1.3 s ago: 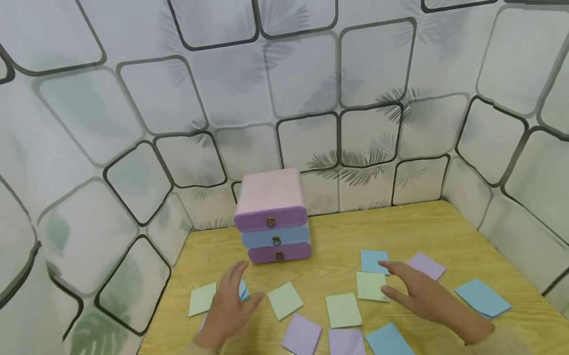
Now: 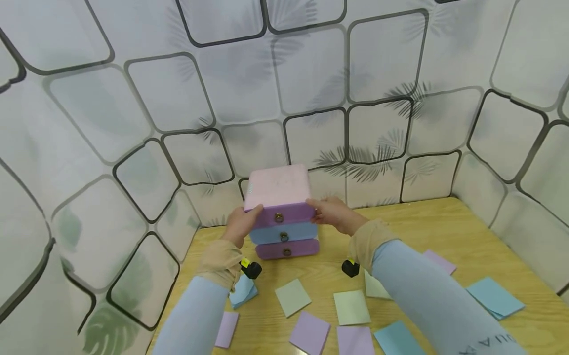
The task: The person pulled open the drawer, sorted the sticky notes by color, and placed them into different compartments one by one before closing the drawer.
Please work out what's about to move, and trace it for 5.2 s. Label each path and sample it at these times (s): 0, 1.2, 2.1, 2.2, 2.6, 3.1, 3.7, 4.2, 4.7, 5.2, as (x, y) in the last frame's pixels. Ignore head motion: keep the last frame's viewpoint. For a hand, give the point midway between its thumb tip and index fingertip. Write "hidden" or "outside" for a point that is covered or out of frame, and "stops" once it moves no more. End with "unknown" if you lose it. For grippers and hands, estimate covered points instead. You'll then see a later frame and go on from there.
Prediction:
purple top drawer: (279, 216) (279, 217) (279, 216) (279, 216) (279, 216) (279, 219) (279, 234) (280, 239) stops
left hand: (256, 207) (277, 225) (280, 222) (279, 222) (282, 222) (282, 228) (281, 250) (283, 262) (285, 269) (286, 271)

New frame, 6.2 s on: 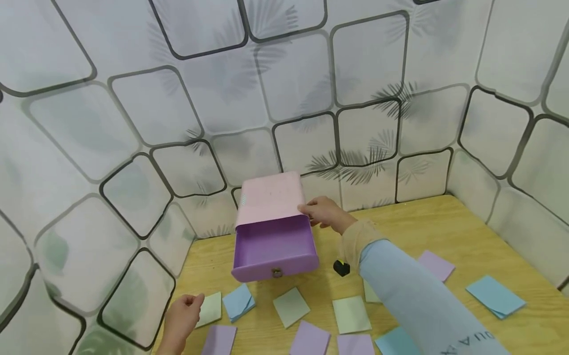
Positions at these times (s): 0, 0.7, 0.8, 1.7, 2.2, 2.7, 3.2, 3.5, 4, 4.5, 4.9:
pale green sticky note pad: (209, 309) (210, 307) (210, 307) (208, 309) (203, 308) (192, 287) (205, 247) (222, 228) (251, 221) (267, 234) (269, 237)
left hand: (203, 296) (209, 305) (211, 306) (200, 308) (195, 306) (181, 284) (194, 245) (213, 226) (240, 211) (260, 222) (259, 229)
right hand: (301, 207) (301, 207) (301, 207) (302, 207) (311, 209) (317, 246) (311, 256) stops

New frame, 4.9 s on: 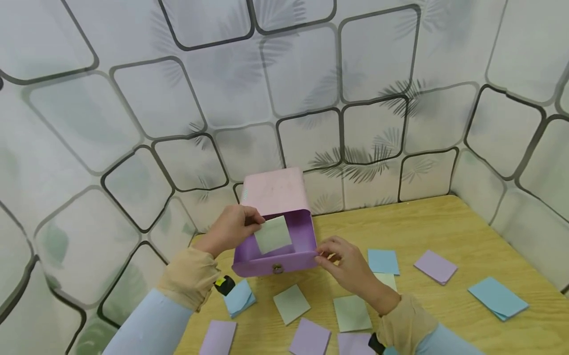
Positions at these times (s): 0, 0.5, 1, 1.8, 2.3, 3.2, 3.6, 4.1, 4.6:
pale green sticky note pad: (272, 235) (272, 242) (275, 249) stops
left hand: (262, 226) (264, 231) (269, 244) (273, 247) (261, 235) (241, 265) stops

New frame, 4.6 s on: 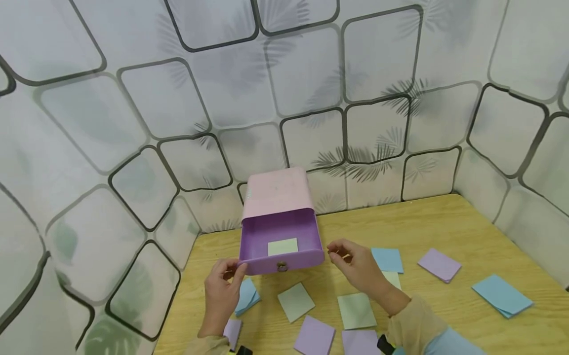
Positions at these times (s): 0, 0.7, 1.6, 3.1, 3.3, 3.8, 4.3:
pale green sticky note pad: (296, 302) (296, 302) (294, 303) (295, 301) (295, 301) (301, 298) (306, 296)
right hand: (327, 251) (319, 274) (304, 298) (303, 296) (305, 296) (313, 293) (318, 291)

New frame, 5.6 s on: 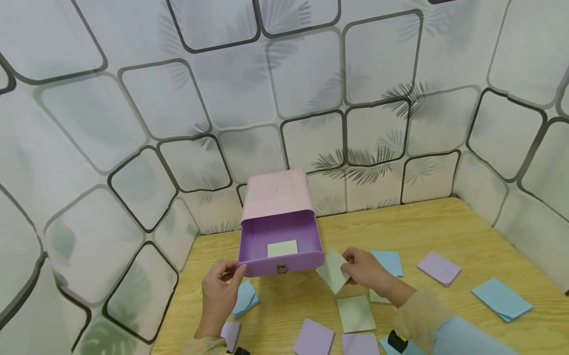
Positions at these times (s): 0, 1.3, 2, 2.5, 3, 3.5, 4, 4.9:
pale green sticky note pad: (334, 271) (322, 210) (296, 216) (284, 227) (279, 239) (280, 244) (281, 246) (281, 248)
right hand: (341, 263) (327, 198) (300, 201) (287, 212) (279, 225) (279, 232) (282, 235) (284, 241)

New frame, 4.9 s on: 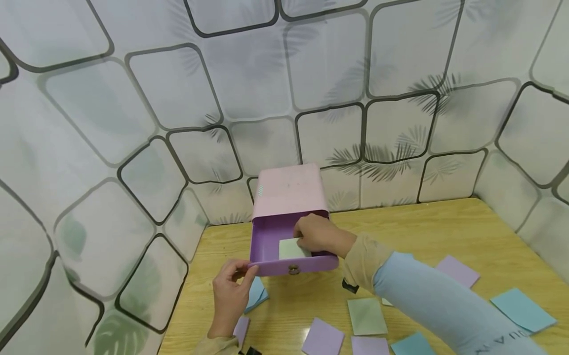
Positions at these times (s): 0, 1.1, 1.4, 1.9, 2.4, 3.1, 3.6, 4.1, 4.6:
right hand: (296, 241) (295, 243) (294, 241) (326, 231) (379, 266) (366, 302) (360, 313) stops

